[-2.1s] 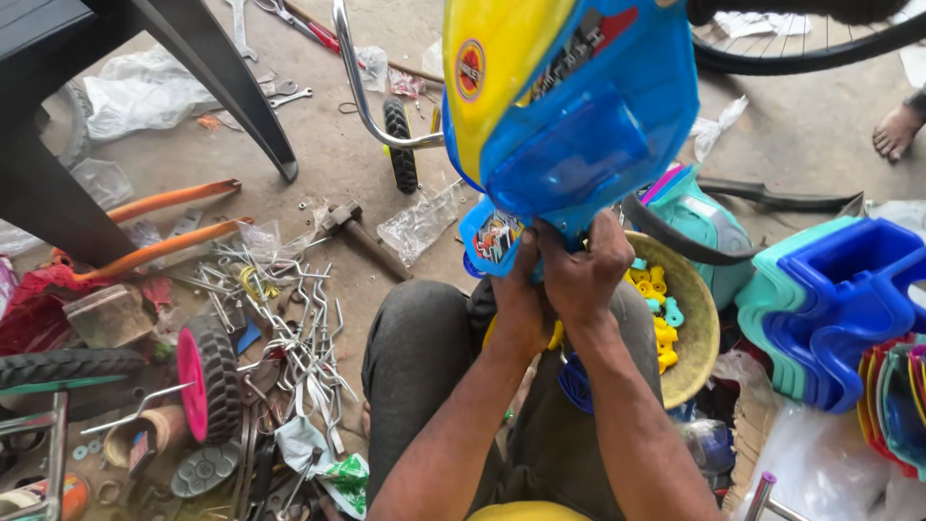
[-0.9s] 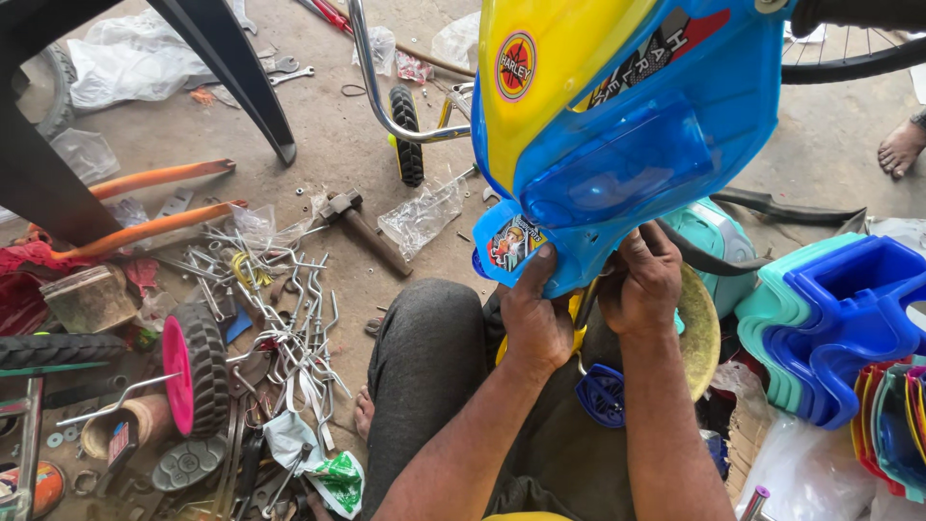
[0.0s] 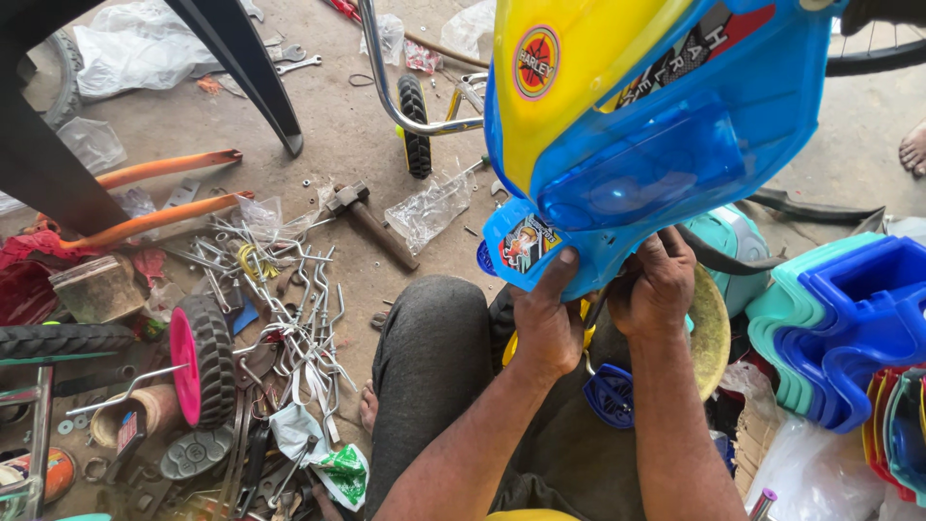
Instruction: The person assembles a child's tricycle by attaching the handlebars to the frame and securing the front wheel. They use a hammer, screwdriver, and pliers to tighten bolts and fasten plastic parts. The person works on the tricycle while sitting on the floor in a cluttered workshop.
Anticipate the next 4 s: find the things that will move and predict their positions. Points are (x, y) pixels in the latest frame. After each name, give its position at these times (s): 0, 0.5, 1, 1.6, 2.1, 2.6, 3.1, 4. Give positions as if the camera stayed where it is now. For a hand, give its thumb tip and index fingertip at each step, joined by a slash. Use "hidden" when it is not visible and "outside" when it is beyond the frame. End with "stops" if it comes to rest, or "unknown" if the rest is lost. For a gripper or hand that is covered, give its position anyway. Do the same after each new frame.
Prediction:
blue and yellow child's tricycle: (629, 123) (629, 118) (628, 121) (632, 125) (627, 126) (618, 116) (479, 129) (384, 108)
left hand: (571, 252)/(559, 235) (571, 256)/(567, 237) (585, 251)/(567, 224) (575, 251)/(581, 233) (584, 244)/(584, 222) (585, 241)/(571, 212) (442, 226)/(458, 228) (413, 276)/(349, 246)
right hand: (646, 224)/(630, 212) (645, 219)/(632, 210) (645, 225)/(629, 212) (586, 233)/(620, 228) (590, 228)/(625, 233) (644, 240)/(620, 217) (495, 229)/(478, 226) (426, 228)/(411, 219)

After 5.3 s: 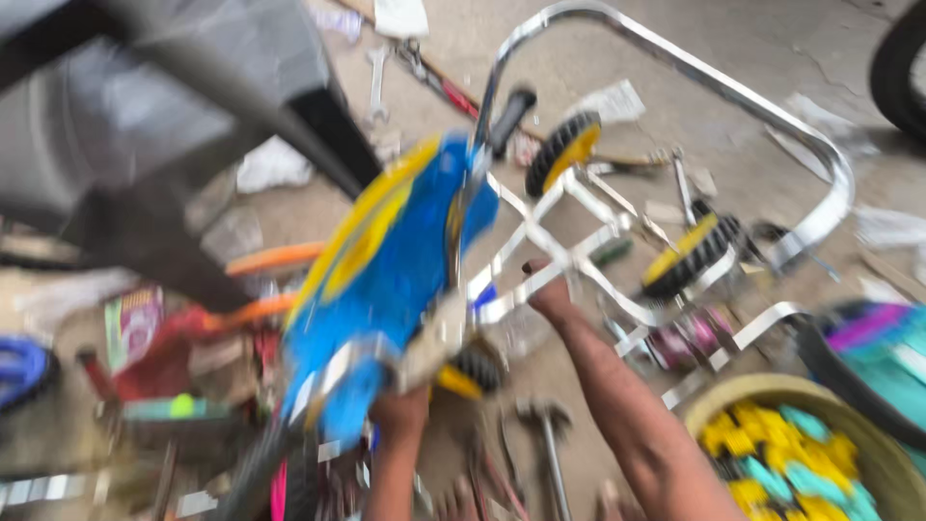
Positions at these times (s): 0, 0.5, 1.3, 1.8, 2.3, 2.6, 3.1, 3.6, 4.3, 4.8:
blue and yellow child's tricycle: (434, 289) (432, 293) (429, 299) (446, 307) (437, 335) stops
red-handled screwdriver: (459, 98) (459, 98) (492, 229) (545, 372) (446, 414) (520, 483) (521, 469) (565, 458) (521, 497) (527, 468)
small clear bag of screws: hidden (499, 132) (519, 284) (578, 384) (539, 494) (534, 474) stops
right hand: (518, 269)/(514, 262) (481, 140)/(483, 113) (509, 286)/(513, 281) (560, 404)/(564, 415) outside (589, 491)/(594, 447) outside/(551, 500) (594, 489)/(586, 460) outside/(524, 501) (539, 495)/(535, 472)

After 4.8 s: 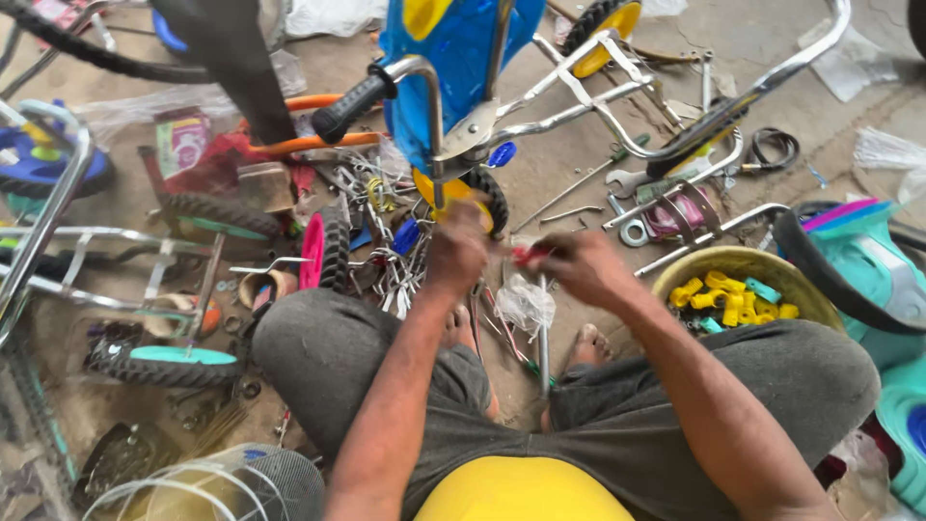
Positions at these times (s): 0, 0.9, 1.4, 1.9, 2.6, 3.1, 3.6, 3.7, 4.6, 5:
blue and yellow child's tricycle: (470, 101) (465, 95) (471, 101) (469, 103) (469, 95) (466, 87) (470, 84) (469, 91) (470, 89) (450, 49)
red-handled screwdriver: (527, 255) (523, 214) (516, 217) (513, 217) (516, 224) (507, 224) (507, 216) (509, 220) (508, 216) (475, 182)
left hand: (474, 215)/(484, 203) (449, 158)/(422, 145) (443, 172)/(431, 167) (438, 179)/(428, 167) (438, 175)/(424, 165) (438, 168)/(430, 150) (435, 170)/(423, 148) (434, 167)/(421, 147) (438, 173)/(422, 162) (407, 135)/(408, 123)
right hand: (535, 264)/(533, 256) (534, 245)/(542, 216) (531, 249)/(537, 220) (534, 253)/(535, 221) (541, 239)/(540, 236) (535, 245)/(534, 239) (529, 259)/(523, 230) (541, 245)/(534, 226) (524, 256)/(524, 222) (501, 225)/(491, 191)

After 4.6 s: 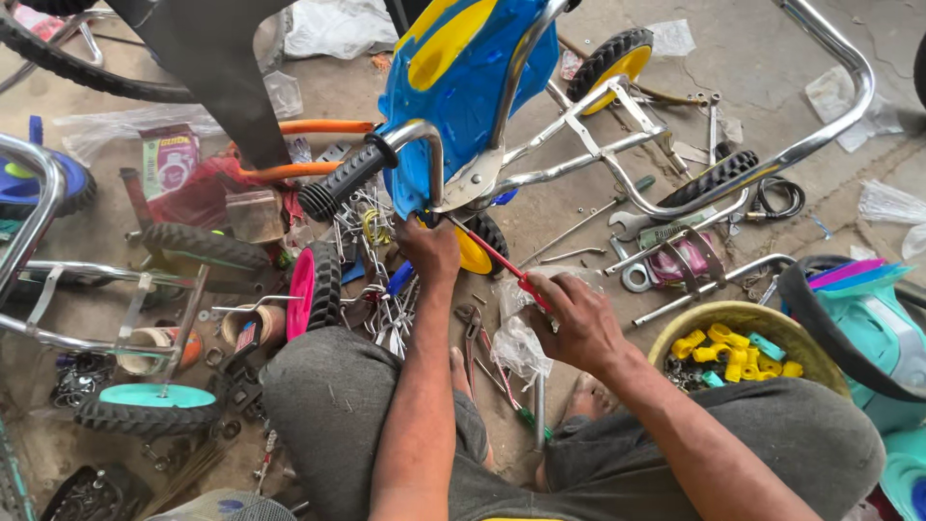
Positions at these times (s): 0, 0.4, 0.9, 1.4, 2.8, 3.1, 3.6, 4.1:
blue and yellow child's tricycle: (477, 137) (460, 99) (456, 95) (457, 94) (489, 191) (504, 206) (501, 215) (501, 215)
red-handled screwdriver: (512, 271) (479, 235) (471, 234) (479, 242) (582, 276) (629, 308) (619, 294) (601, 355)
left hand: (439, 215)/(423, 204) (409, 180)/(410, 165) (392, 158)/(402, 166) (389, 148)/(396, 154) (457, 211)/(446, 195) (484, 244)/(470, 230) (476, 276)/(468, 268) (564, 315)/(555, 306)
right hand: (527, 313)/(529, 279) (504, 281)/(496, 246) (488, 276)/(488, 240) (490, 259)/(507, 238) (615, 301)/(604, 274) (616, 291)/(612, 261) (609, 286)/(606, 289) (582, 321)/(595, 312)

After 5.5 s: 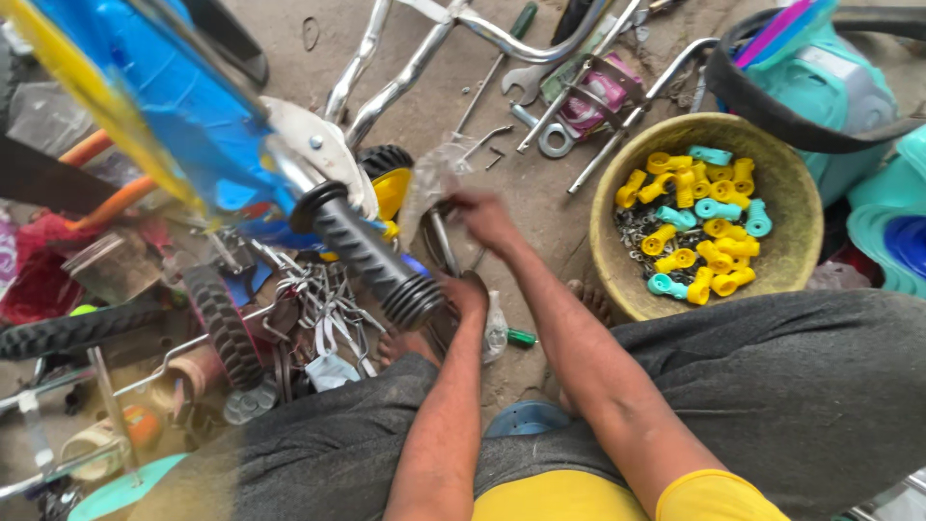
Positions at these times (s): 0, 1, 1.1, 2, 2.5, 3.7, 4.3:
blue and yellow child's tricycle: (260, 137) (260, 137) (260, 137) (260, 137) (260, 137) (260, 137) (286, 154)
red-handled screwdriver: (451, 207) (488, 225) (489, 230) (471, 229) (478, 239) (459, 236) (413, 236)
larger clear plastic wrapper: (437, 177) (405, 287) stops
steel-handled claw hammer: (444, 246) hidden hidden hidden (456, 303) stops
left hand: (464, 263)/(440, 260) (487, 258)/(484, 254) (488, 263)/(483, 259) (492, 249)/(484, 240) (454, 226)/(448, 206) (412, 246)/(409, 245) (319, 192)/(319, 187)
right hand: (449, 200)/(429, 181) (478, 233)/(479, 219) (480, 232)/(480, 221) (467, 241)/(480, 233) (436, 227)/(433, 224) (428, 219)/(427, 230) (379, 173)/(373, 160)

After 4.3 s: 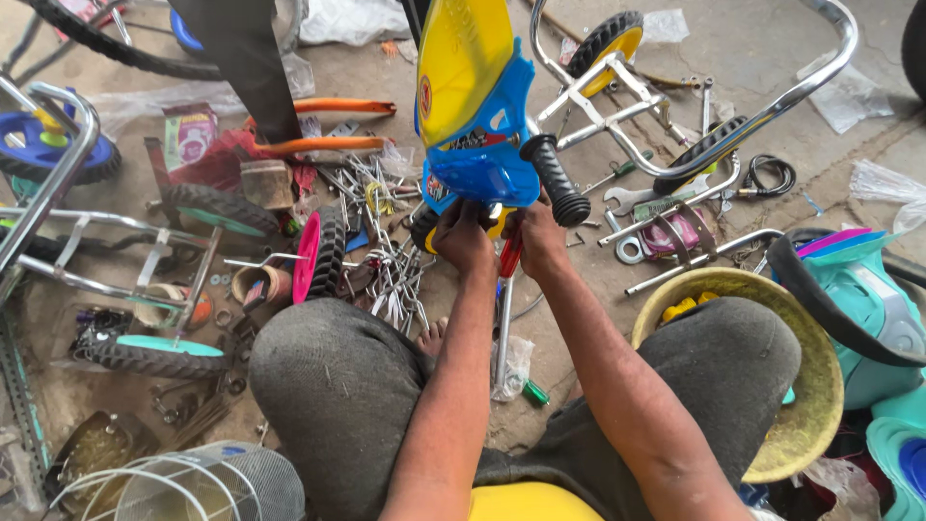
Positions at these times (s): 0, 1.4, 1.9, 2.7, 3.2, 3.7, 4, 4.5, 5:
blue and yellow child's tricycle: (492, 137) (477, 136) (461, 124) (451, 107) stops
red-handled screwdriver: (512, 246) (527, 178) (500, 188) (501, 243) (489, 236) (483, 226) (489, 231) stops
left hand: (469, 185)/(470, 183) (461, 194)/(465, 190) (458, 211)/(436, 194) (432, 176)/(405, 163) (418, 182)/(407, 167) (418, 187)/(408, 172) (418, 190)/(411, 180) stops
right hand: (515, 191)/(514, 182) (507, 183)/(499, 179) (477, 200)/(466, 188) (514, 297)/(513, 240) (509, 272)/(506, 236) (515, 262)/(502, 233) (520, 251)/(520, 231) (507, 260)/(511, 241) (510, 254)/(516, 232)

